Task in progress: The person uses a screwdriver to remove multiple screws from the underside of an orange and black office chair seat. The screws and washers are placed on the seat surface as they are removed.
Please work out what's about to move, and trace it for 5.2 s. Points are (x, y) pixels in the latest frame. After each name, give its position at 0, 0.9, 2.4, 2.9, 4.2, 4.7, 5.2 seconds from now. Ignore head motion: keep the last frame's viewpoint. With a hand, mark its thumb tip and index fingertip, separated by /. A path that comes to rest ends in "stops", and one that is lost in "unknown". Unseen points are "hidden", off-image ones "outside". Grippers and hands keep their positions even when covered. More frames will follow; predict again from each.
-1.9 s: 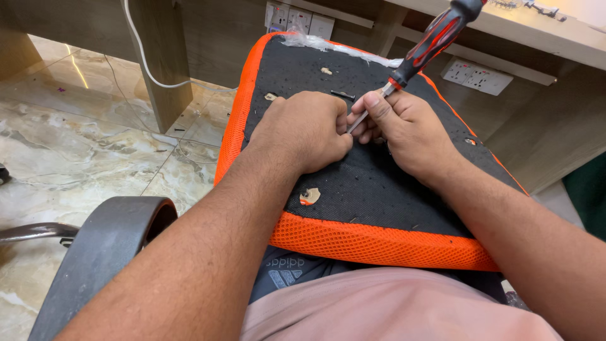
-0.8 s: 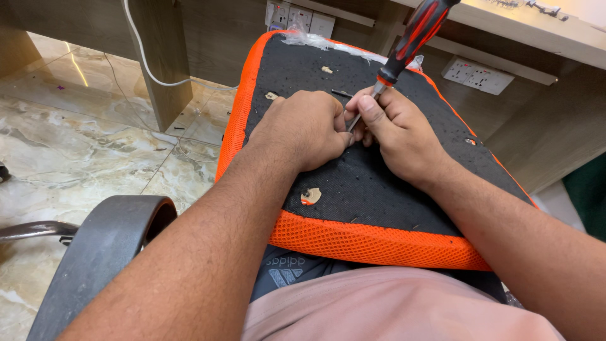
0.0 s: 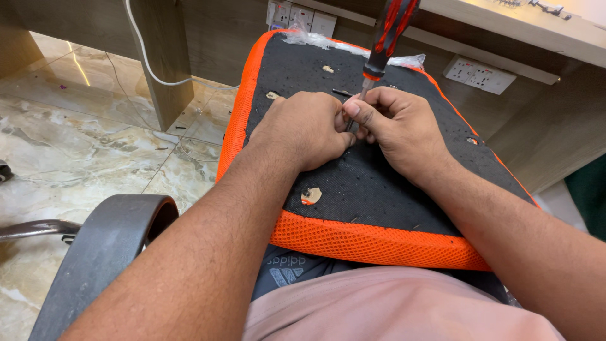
red and black screwdriver: (376, 63) (385, 56) (385, 59) (388, 59) (458, 93) (477, 84) (494, 75)
left hand: (345, 140)/(332, 138) (351, 143)/(337, 140) (346, 145)/(336, 138) (346, 146)/(338, 144) (375, 164)/(358, 129) (408, 148)/(396, 126) (430, 137)/(427, 129)
right hand: (352, 106)/(350, 115) (381, 71)/(368, 73) (381, 74)/(375, 47) (382, 72)/(376, 41) (465, 78)/(455, 80) (499, 61)/(478, 71) (527, 49)/(501, 63)

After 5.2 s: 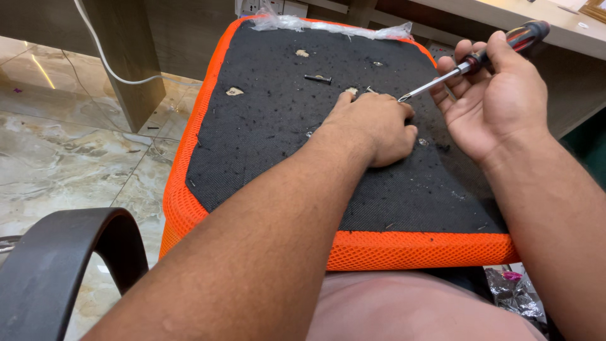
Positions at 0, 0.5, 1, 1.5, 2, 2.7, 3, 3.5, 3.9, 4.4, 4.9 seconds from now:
red and black screwdriver: (473, 62) (486, 69) (490, 64) (481, 75) (483, 77) (487, 79) (484, 82) (479, 80) (478, 84) (476, 85) (463, 81)
orange and black chair seat: (339, 139) (358, 143) stops
left hand: (411, 131)/(407, 122) (431, 142)/(429, 134) (429, 148)/(421, 146) (428, 154)/(423, 146) (432, 154)/(427, 147) (436, 157)/(423, 147) (441, 160)/(421, 146) (439, 163)/(414, 150) (441, 163)/(414, 151) (439, 162)/(415, 150) (436, 161)/(414, 152)
right hand: (506, 32)/(480, 48) (514, 43)/(491, 56) (509, 39)/(496, 38) (500, 55)/(488, 47) (505, 56)/(489, 52) (489, 85)/(470, 78) (460, 117)/(444, 104) (448, 125)/(445, 123) (450, 122)/(442, 116) (448, 124)/(444, 120) (444, 126)/(439, 118)

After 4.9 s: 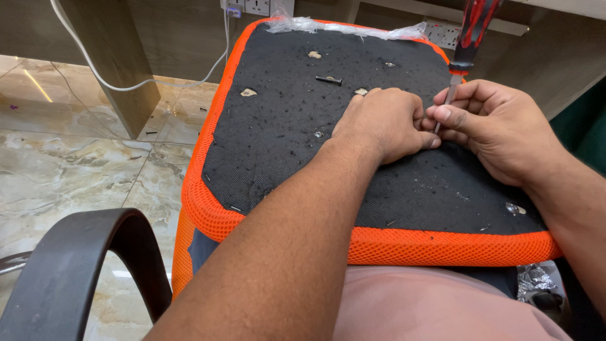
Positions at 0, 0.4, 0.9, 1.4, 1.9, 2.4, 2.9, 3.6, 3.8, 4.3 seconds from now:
red and black screwdriver: (462, 60) (486, 63) (495, 66) (476, 62) (483, 63) (490, 64) (486, 63) (487, 63) (494, 67) (486, 63)
right hand: (445, 108)/(439, 101) (462, 103)/(447, 92) (452, 107)/(453, 101) (453, 106)/(450, 100) (458, 101)/(453, 96) (462, 100)/(455, 96) (459, 102)/(458, 97) (460, 102)/(458, 95) (459, 102)/(465, 97) (463, 98)/(455, 95)

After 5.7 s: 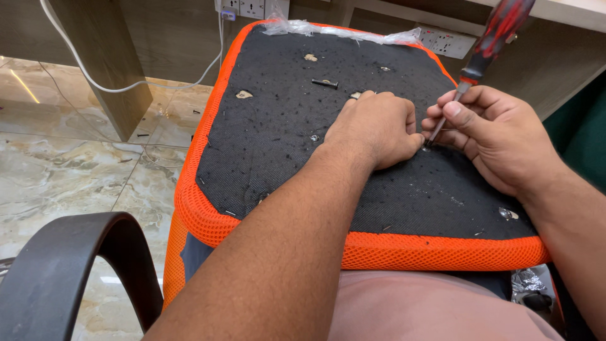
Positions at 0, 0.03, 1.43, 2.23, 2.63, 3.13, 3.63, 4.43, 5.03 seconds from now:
red and black screwdriver: (474, 68) (475, 68) (476, 70) (480, 70) (487, 70) (478, 66) (474, 64) (478, 63) (482, 64)
left hand: (415, 142)/(407, 138) (415, 142)/(407, 139) (419, 144)/(408, 139) (416, 141)/(408, 137) (415, 140)/(408, 137) (415, 138)/(407, 138) (414, 138)/(406, 137) (432, 158)/(409, 142) (415, 143)/(410, 140)

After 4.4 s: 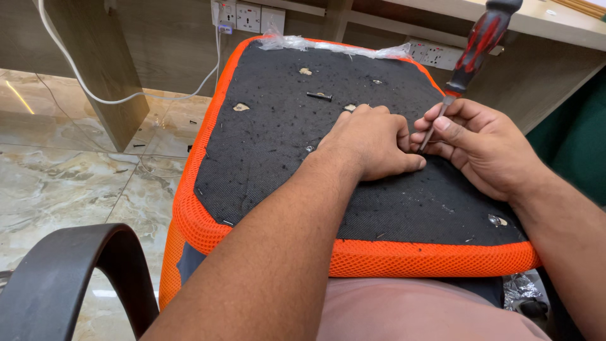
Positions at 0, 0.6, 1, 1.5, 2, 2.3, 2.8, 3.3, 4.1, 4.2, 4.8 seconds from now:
red and black screwdriver: (460, 80) (464, 80) (427, 63) (485, 81) (521, 89) (512, 76) (529, 79) (493, 91) (452, 66) (453, 65) (439, 69)
left hand: (421, 168)/(399, 153) (405, 154)/(400, 151) (399, 137)/(385, 141) (399, 144)/(388, 141) (411, 146)/(404, 143) (468, 180)/(450, 162) (438, 151)/(432, 142) (385, 137)/(366, 117) (365, 129)/(352, 128) (352, 132)/(343, 132) (314, 125)/(309, 121)
right hand: (441, 120)/(431, 115) (433, 123)/(435, 118) (412, 113)/(418, 105) (447, 111)/(440, 109) (489, 108)/(471, 114) (512, 105)/(494, 107) (560, 82)/(525, 127) (516, 93)/(493, 127) (450, 75)/(430, 85) (448, 78)/(430, 88) (435, 94)/(425, 95)

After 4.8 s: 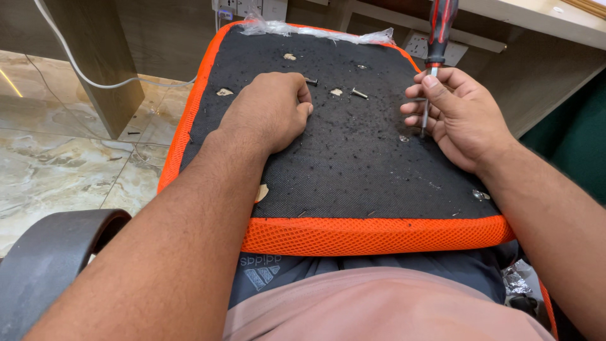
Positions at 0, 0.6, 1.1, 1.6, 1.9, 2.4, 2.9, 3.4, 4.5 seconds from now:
red and black screwdriver: (436, 52) (435, 56) (442, 54) (440, 54) (460, 51) (405, 11) (374, 38) (378, 34) (379, 40)
orange and black chair seat: (334, 134) (334, 134) (336, 136) (337, 135) (363, 130) (382, 132) (380, 139) stops
left hand: (306, 110)/(302, 106) (300, 123)/(288, 121) (262, 126)/(257, 126) (263, 119)/(257, 124) (293, 104)/(285, 103) (312, 88)/(306, 87) (311, 120)/(314, 122) (301, 124)/(314, 116) (283, 135)/(299, 131)
right hand: (431, 78)/(421, 80) (439, 77)/(424, 83) (443, 78)/(429, 80) (441, 79)/(428, 80) (456, 80)/(444, 78) (401, 44)/(385, 39) (367, 65)/(359, 59) (368, 62)/(362, 59) (374, 73)/(366, 67)

